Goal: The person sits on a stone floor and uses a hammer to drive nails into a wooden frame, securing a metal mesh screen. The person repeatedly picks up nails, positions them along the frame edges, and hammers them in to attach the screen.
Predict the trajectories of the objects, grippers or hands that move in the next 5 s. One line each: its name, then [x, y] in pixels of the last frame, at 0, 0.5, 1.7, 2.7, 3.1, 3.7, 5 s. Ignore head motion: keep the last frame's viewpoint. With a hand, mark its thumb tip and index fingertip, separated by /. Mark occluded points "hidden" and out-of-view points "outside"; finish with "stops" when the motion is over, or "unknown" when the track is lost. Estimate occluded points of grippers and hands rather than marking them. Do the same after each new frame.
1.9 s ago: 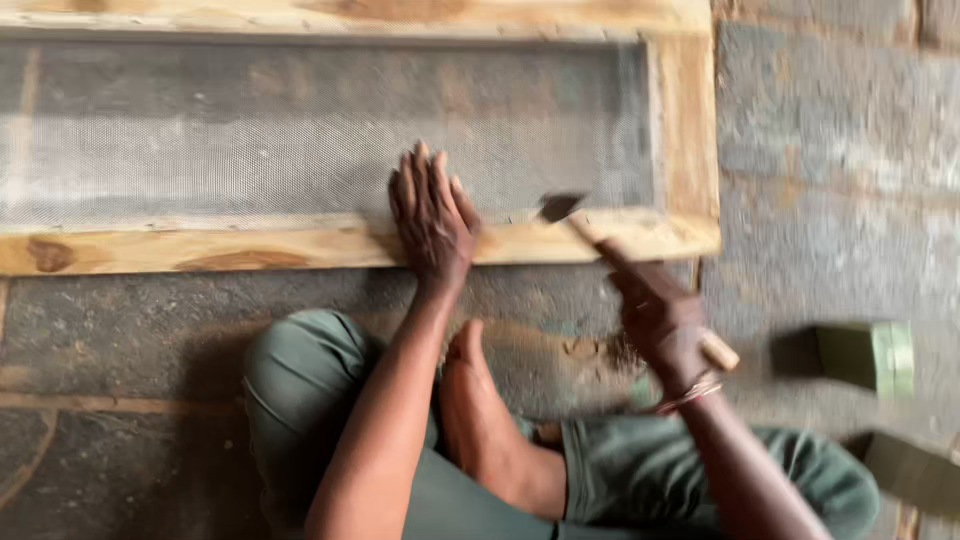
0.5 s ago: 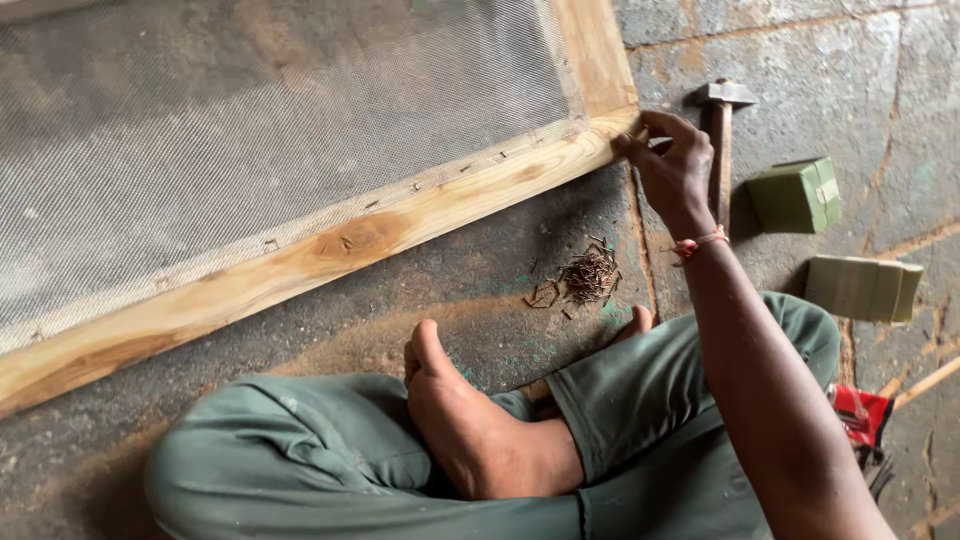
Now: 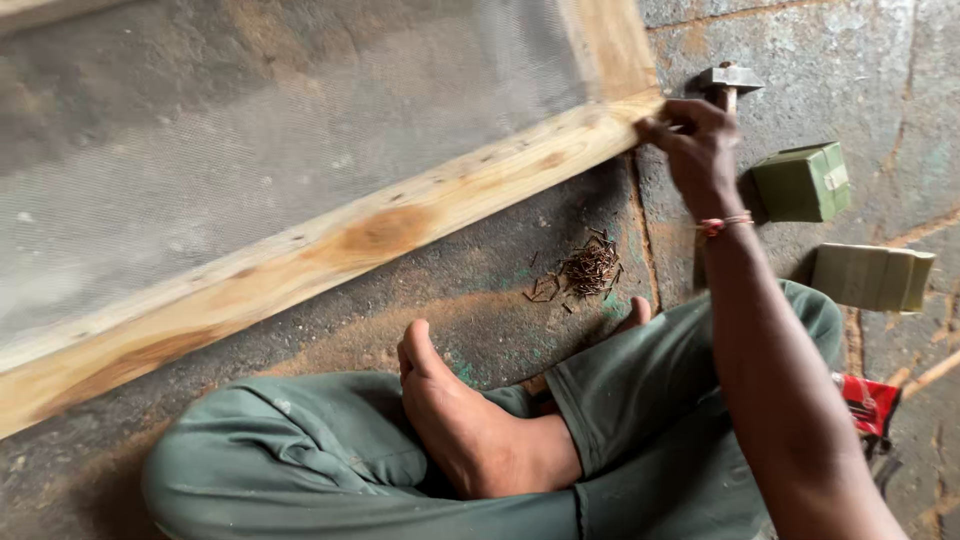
wooden frame with mesh screen: [225, 135] [253, 148] [272, 125] stops
small metal nail: hidden hidden hidden [575, 318] [387, 257] [343, 232] [346, 224]
right hand: [643, 122]/[653, 119] [631, 259]/[630, 252] [628, 261]/[628, 259] [587, 328]/[592, 306] [509, 287]/[514, 259] [358, 237]/[368, 231] [380, 239]/[382, 237]

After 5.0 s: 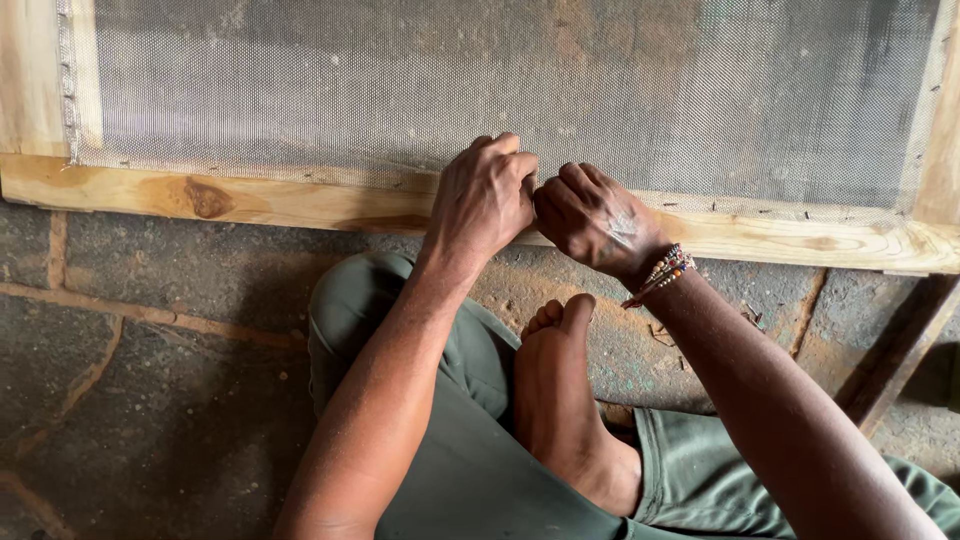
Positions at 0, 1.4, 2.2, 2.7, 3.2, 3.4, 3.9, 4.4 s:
wooden-handled hammer: [918, 339] hidden [695, 166] [716, 240] [697, 262] [669, 261] [664, 274] [643, 280]
left hand: [507, 177]/[519, 180] [531, 181]/[523, 184] [527, 189]/[520, 189] [526, 189]/[523, 175] [526, 188]/[523, 184] [522, 191]/[520, 188] [518, 189]/[521, 187] [472, 116]/[438, 79]

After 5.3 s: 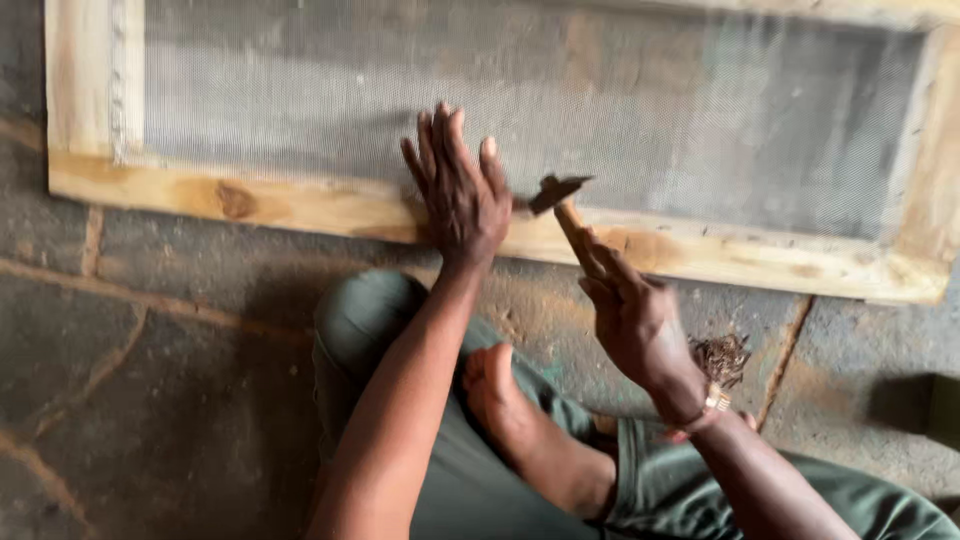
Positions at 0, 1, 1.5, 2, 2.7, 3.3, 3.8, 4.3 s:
wooden-handled hammer: [615, 288] [616, 296] [629, 276] [604, 289] [609, 409] [609, 398] [607, 395] [599, 382]
left hand: [487, 143]/[455, 109] [485, 147]/[454, 112] [475, 148]/[450, 113] [477, 147]/[452, 114] [669, 132]/[656, 57] [747, 148]/[749, 69] [752, 147]/[752, 69] [445, 65]/[394, 3]
right hand: [612, 280]/[599, 248] [612, 286]/[598, 270] [614, 266]/[602, 226] [600, 280]/[583, 239] [600, 407]/[592, 360] [589, 405]/[589, 353] [588, 402]/[591, 354] [584, 383]/[588, 345]

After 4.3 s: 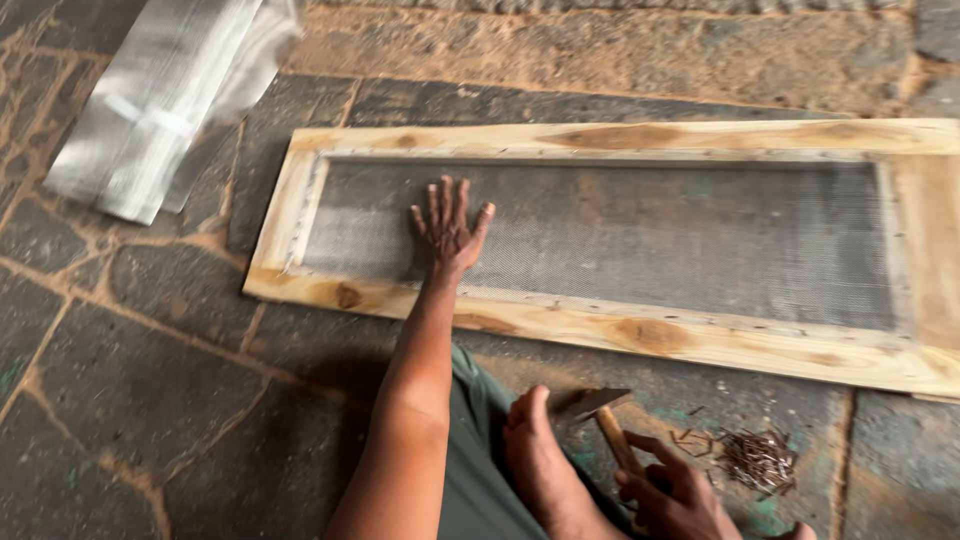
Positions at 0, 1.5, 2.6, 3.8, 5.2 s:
wooden-handled hammer: [633, 472] [646, 528] stops
wooden frame with mesh screen: [582, 237] hidden [655, 221] stops
small metal nail: hidden hidden [613, 362] [643, 290] [639, 297]
right hand: [619, 475]/[627, 442] [743, 452]/[746, 440] [717, 435]/[725, 432] [656, 308]/[658, 294] [664, 306]/[657, 300]

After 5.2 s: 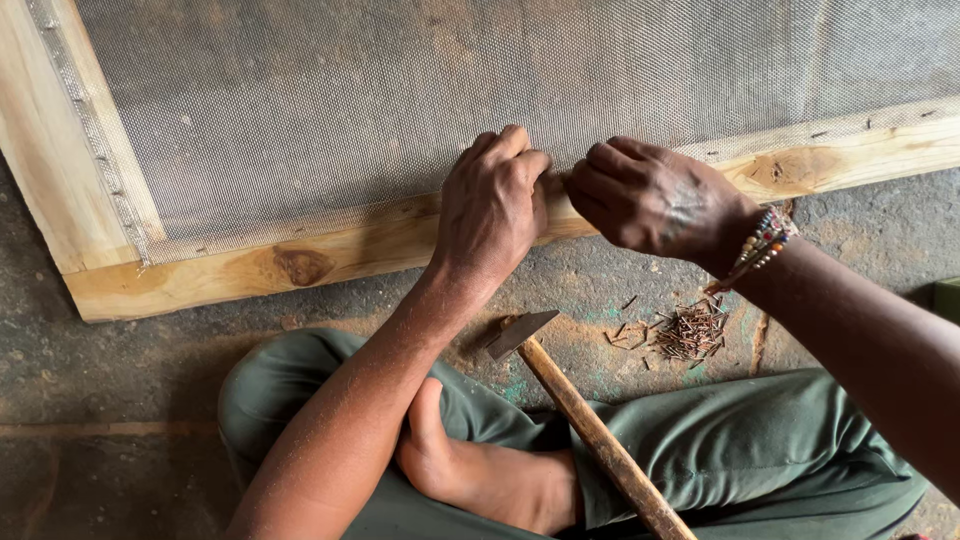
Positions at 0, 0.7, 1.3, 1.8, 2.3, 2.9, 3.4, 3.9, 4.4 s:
wooden-handled hammer: [595, 435] [595, 435] [595, 435] [596, 433] [708, 281] [715, 271] [717, 267] [708, 270] [722, 253]
left hand: [527, 174]/[538, 167] [542, 183]/[537, 176] [536, 187]/[537, 181] [552, 180]/[541, 180] [546, 184]/[543, 177] [544, 186]/[543, 175] [543, 189]/[542, 181] [480, 110]/[464, 48] [486, 113]/[466, 49]
right hand: [588, 179]/[579, 175] [574, 200]/[593, 199] [577, 195]/[596, 196] [560, 397]/[560, 359] [683, 294]/[703, 227] [663, 265]/[658, 207] [665, 265]/[653, 210] [664, 257]/[651, 201] [675, 240]/[668, 189]

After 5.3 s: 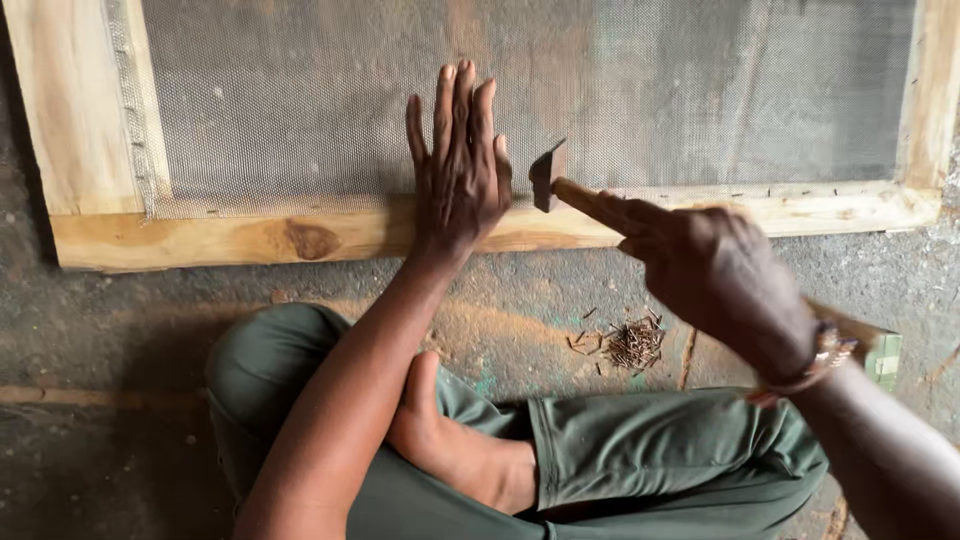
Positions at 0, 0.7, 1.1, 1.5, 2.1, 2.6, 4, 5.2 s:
wooden-handled hammer: [698, 258] [686, 219] [685, 268] [630, 281] [776, 260] [826, 298] [837, 309] [837, 311]
left hand: [493, 136]/[482, 79] [487, 134]/[477, 80] [486, 137]/[475, 81] [489, 136]/[480, 83] [521, 164]/[522, 135] [577, 334]/[582, 329] [584, 324]/[593, 321] [580, 308]/[570, 305]
right hand: [645, 232]/[596, 192] [641, 201]/[610, 165] [644, 259]/[621, 215] [623, 276]/[617, 248] [759, 267]/[793, 249] [843, 273]/[873, 254] [858, 272]/[859, 256] [864, 269]/[851, 262]

